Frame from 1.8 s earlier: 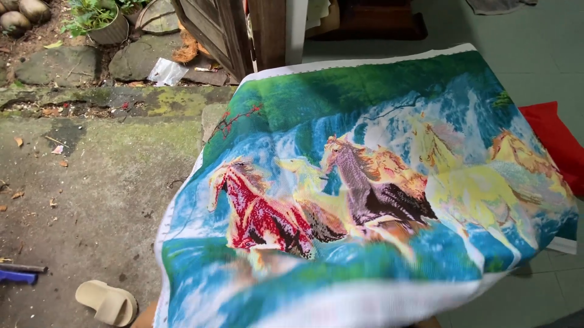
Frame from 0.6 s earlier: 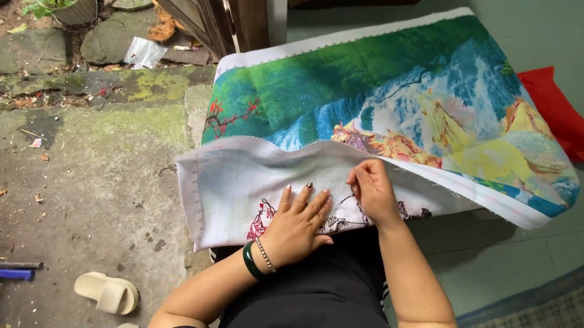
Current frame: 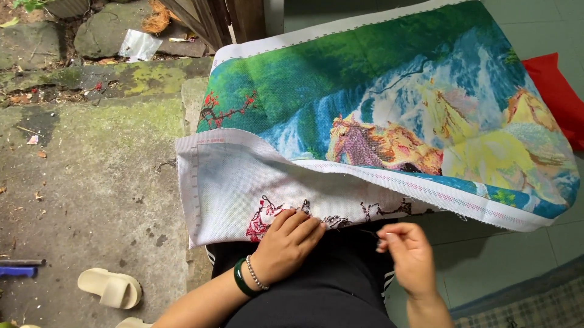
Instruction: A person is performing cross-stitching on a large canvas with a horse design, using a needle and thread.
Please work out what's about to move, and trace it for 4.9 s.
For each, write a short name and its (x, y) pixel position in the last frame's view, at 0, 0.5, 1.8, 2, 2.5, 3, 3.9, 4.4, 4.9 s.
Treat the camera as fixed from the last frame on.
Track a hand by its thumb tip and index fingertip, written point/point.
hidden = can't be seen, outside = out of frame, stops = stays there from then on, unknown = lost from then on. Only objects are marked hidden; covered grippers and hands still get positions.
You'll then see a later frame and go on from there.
dark embroidery thread: (363, 231) (332, 237) (330, 250) (330, 249) (330, 249) (329, 247) stops
left hand: (319, 233)/(325, 225) (319, 239)/(327, 227) (325, 240)/(338, 208) (327, 240)/(338, 208) (326, 241)/(339, 207) (327, 239)/(339, 208) (325, 240)/(338, 211) (325, 241)/(339, 210) (327, 241)/(339, 216)
right hand: (389, 236)/(389, 232) (336, 235)/(336, 237) (334, 242)/(332, 242) (334, 242)/(332, 242) stops

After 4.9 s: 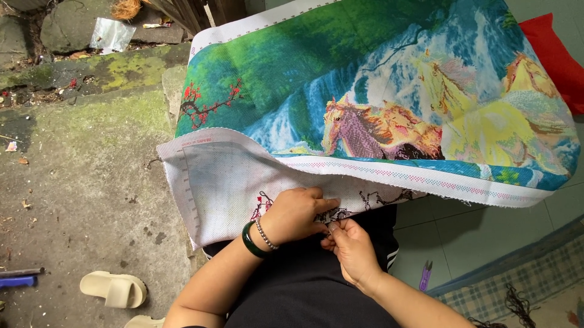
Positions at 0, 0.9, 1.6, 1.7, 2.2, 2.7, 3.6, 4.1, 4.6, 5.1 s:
horse-design cross-stitch canvas: (366, 123) (367, 122) (364, 122) (364, 122) (365, 122) (366, 122) (358, 121) stops
sewing needle: (328, 225) (330, 220) (329, 221) (329, 220) (329, 219) (329, 206) (324, 202) stops
dark embroidery thread: (328, 231) (330, 227) (329, 229) (329, 229) (329, 227) (328, 223) (322, 211) stops
left hand: (326, 230)/(337, 203) (320, 226)/(322, 219) (319, 226)/(321, 220) (319, 226)/(321, 221) (320, 226)/(322, 220) (321, 226)/(323, 221) (314, 221)/(307, 222) (306, 213)/(309, 212) stops
right hand: (332, 225)/(332, 228) (332, 224)/(334, 227) (332, 223)/(334, 227) (332, 223)/(336, 227) (333, 222)/(337, 225) (332, 221)/(337, 219) (328, 214)/(328, 208) (325, 206)/(332, 211) (331, 217)/(332, 204) (331, 209)/(332, 208)

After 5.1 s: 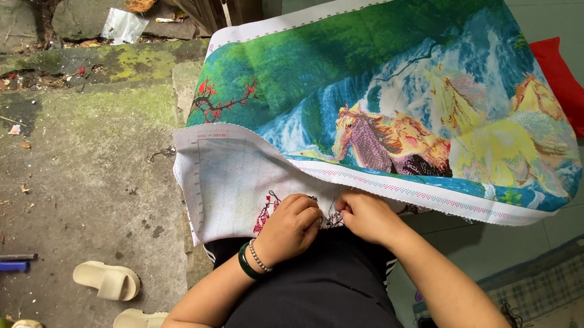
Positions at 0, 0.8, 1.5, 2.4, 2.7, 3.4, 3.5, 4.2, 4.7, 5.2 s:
horse-design cross-stitch canvas: (376, 129) (370, 129) (369, 130) (392, 128) (396, 128) (399, 133) (399, 133) (396, 128) (397, 122) (395, 120)
sewing needle: (335, 202) (333, 207) (338, 197) (348, 179) (366, 185) (411, 152) (416, 139) (349, 123) (340, 114) (338, 114)
dark embroidery thread: (331, 211) (329, 215) (331, 207) (345, 185) (355, 191) (372, 178) (325, 203) (331, 200) stops
left hand: (319, 219)/(319, 217) (322, 218)/(319, 216) (323, 220)/(322, 217) (351, 215)/(348, 204) (348, 201)/(353, 206) (338, 197)/(342, 202) (319, 177)/(327, 181) (325, 176)/(322, 180) (327, 177)/(322, 181) (329, 179)/(325, 180)
right hand: (340, 214)/(341, 212) (335, 213)/(340, 212) (335, 200)/(340, 202) (358, 163)/(362, 160) (377, 161)/(381, 160) (460, 129)/(462, 134) (458, 108)/(466, 109) (358, 125)/(349, 126) (350, 124)/(344, 120) (354, 130)/(343, 121)

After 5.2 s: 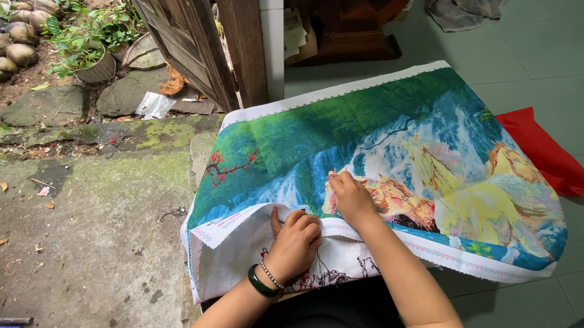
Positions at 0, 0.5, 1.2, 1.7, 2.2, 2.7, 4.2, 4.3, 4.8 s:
horse-design cross-stitch canvas: (370, 185) (370, 187) (372, 186) (375, 188) (368, 194) (395, 208) (366, 189) stops
purple thread snips: outside outside outside outside outside outside (350, 269) (351, 272) (341, 269)
dark embroidery thread: (319, 256) (319, 256) (319, 256) (319, 256) hidden hidden (320, 257) (335, 271) (334, 266)
left hand: (320, 238)/(316, 239) (321, 239)/(316, 241) (323, 242)/(318, 241) (327, 249)/(319, 245) (324, 242)/(325, 243) (313, 228)/(322, 234) (322, 226)/(335, 234) (329, 264)/(338, 269) (332, 262)/(331, 259)
right hand: (344, 193)/(333, 185) (339, 195)/(334, 189) (338, 191)/(333, 189) (370, 180)/(369, 178) outside outside (349, 273)/(361, 273) (350, 274)/(364, 276) (338, 267)/(353, 276)

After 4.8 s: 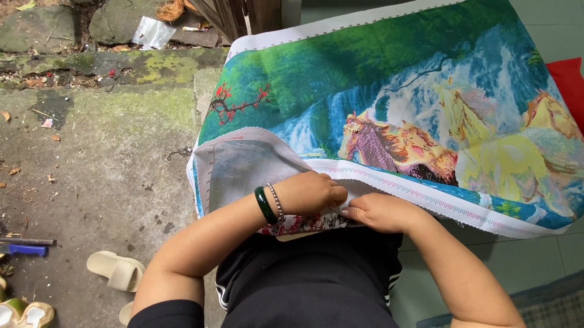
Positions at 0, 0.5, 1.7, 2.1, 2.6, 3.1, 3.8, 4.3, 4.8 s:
horse-design cross-stitch canvas: (385, 129) (385, 129) (382, 129) (375, 126) stops
purple thread snips: (347, 211) (345, 210) (366, 201) (316, 195) hidden hidden hidden hidden hidden
dark embroidery thread: (339, 209) (338, 210) (161, 173) (139, 203) (118, 232) stops
left hand: (337, 204)/(335, 202) (336, 204)/(336, 204) (119, 177)/(114, 172) (182, 204)/(182, 192) (275, 197)/(273, 194) (277, 197)/(275, 195) (274, 192)/(279, 187) (279, 190)/(278, 190) (250, 177)/(260, 177)
right hand: (342, 210)/(357, 220) (342, 207)/(353, 218) (360, 208)/(359, 212) (319, 193)/(314, 195) (311, 182)/(305, 190) (301, 188)/(307, 200) (290, 196)/(302, 204) (289, 197)/(303, 205) (294, 187)/(299, 199)

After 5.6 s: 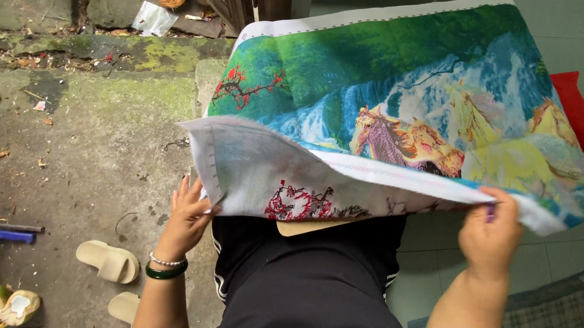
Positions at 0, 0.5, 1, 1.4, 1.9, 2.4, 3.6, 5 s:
horse-design cross-stitch canvas: (392, 128) (353, 68) (368, 123) (387, 149) (382, 156) (377, 153) (380, 146) (379, 140)
purple thread snips: (490, 211) (483, 229) (476, 246) (471, 260) hidden hidden hidden (396, 153)
left hand: (217, 210)/(225, 203) (125, 44)/(130, 34) (143, 129)/(136, 100) (213, 193)/(219, 165) (360, 250)/(368, 214) (309, 239)/(309, 193) (246, 138)/(238, 118) (277, 225)/(293, 214)

